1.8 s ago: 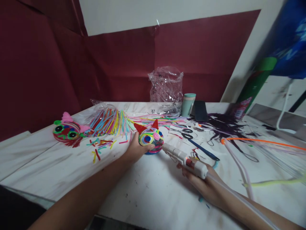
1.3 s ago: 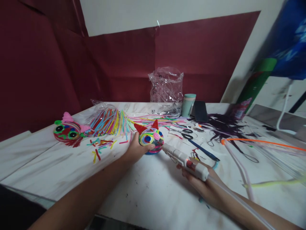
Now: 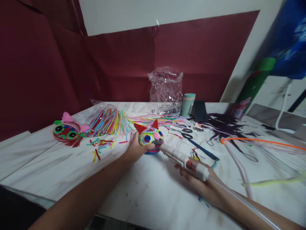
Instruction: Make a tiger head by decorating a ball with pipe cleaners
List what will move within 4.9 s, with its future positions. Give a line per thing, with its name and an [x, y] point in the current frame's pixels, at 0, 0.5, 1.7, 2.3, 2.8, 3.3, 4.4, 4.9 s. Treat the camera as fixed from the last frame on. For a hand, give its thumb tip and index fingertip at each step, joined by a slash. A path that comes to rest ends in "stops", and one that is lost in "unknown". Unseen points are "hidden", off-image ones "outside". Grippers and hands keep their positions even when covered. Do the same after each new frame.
white hot glue gun: [185, 162] [184, 161] [189, 159] [235, 119] [256, 138] [253, 142] [251, 145] [251, 145]
left hand: [153, 144]/[146, 135] [153, 144]/[146, 135] [153, 143]/[145, 136] [151, 138]/[144, 135] [151, 136]/[143, 135] [149, 136]/[141, 134] [149, 143]/[139, 135] [150, 141]/[140, 133]
right hand: [183, 169]/[181, 172] [183, 168]/[179, 169] [185, 167]/[181, 167] [225, 131]/[221, 135] [266, 148]/[268, 146] [260, 150]/[258, 146] [156, 143]/[157, 147] [188, 138]/[183, 141]

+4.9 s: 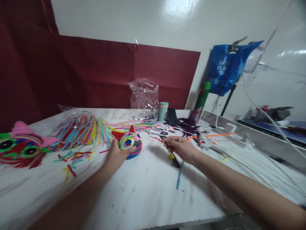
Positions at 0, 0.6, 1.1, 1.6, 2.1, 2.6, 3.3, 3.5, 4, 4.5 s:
pipe cleaner tiger head with red ears: [130, 144] [130, 144] [130, 143] [131, 145] [137, 145] [139, 147] [136, 148] [136, 151] [135, 153] [137, 150]
left hand: [135, 146]/[124, 140] [134, 144]/[124, 142] [134, 145]/[124, 143] [133, 146]/[126, 141] [136, 152]/[131, 138] [136, 150]/[132, 139] [139, 155]/[132, 142] [135, 148]/[132, 140] stops
right hand: [166, 140]/[163, 142] [176, 138]/[176, 137] [173, 141]/[173, 138] [169, 136]/[168, 136] [143, 156]/[146, 141] [143, 158]/[147, 144] [143, 159]/[144, 144] [141, 160]/[144, 146] [140, 163]/[143, 148] [141, 158]/[144, 146]

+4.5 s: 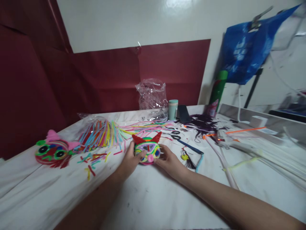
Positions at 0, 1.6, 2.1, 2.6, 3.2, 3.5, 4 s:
pipe cleaner tiger head with red ears: [147, 150] [150, 153] [150, 153] [150, 153] [150, 153] [148, 151] [151, 144]
left hand: [146, 150]/[143, 140] [128, 145]/[129, 149] [129, 145]/[128, 154] [130, 147]/[132, 152] [132, 145]/[131, 147] [138, 145]/[137, 149] [145, 150]/[142, 144]
right hand: [152, 158]/[154, 146] [167, 149]/[167, 146] [167, 147]/[169, 153] [167, 148]/[169, 155] [164, 146]/[165, 149] [161, 147]/[160, 148] [159, 148]/[159, 142]

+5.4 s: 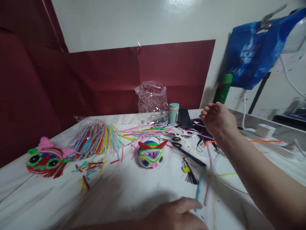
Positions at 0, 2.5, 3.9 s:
left hand: outside [115, 134]/[114, 139] [123, 141]/[122, 146]
right hand: [214, 103]/[210, 106] [176, 153]/[180, 160] [158, 126]/[159, 123]

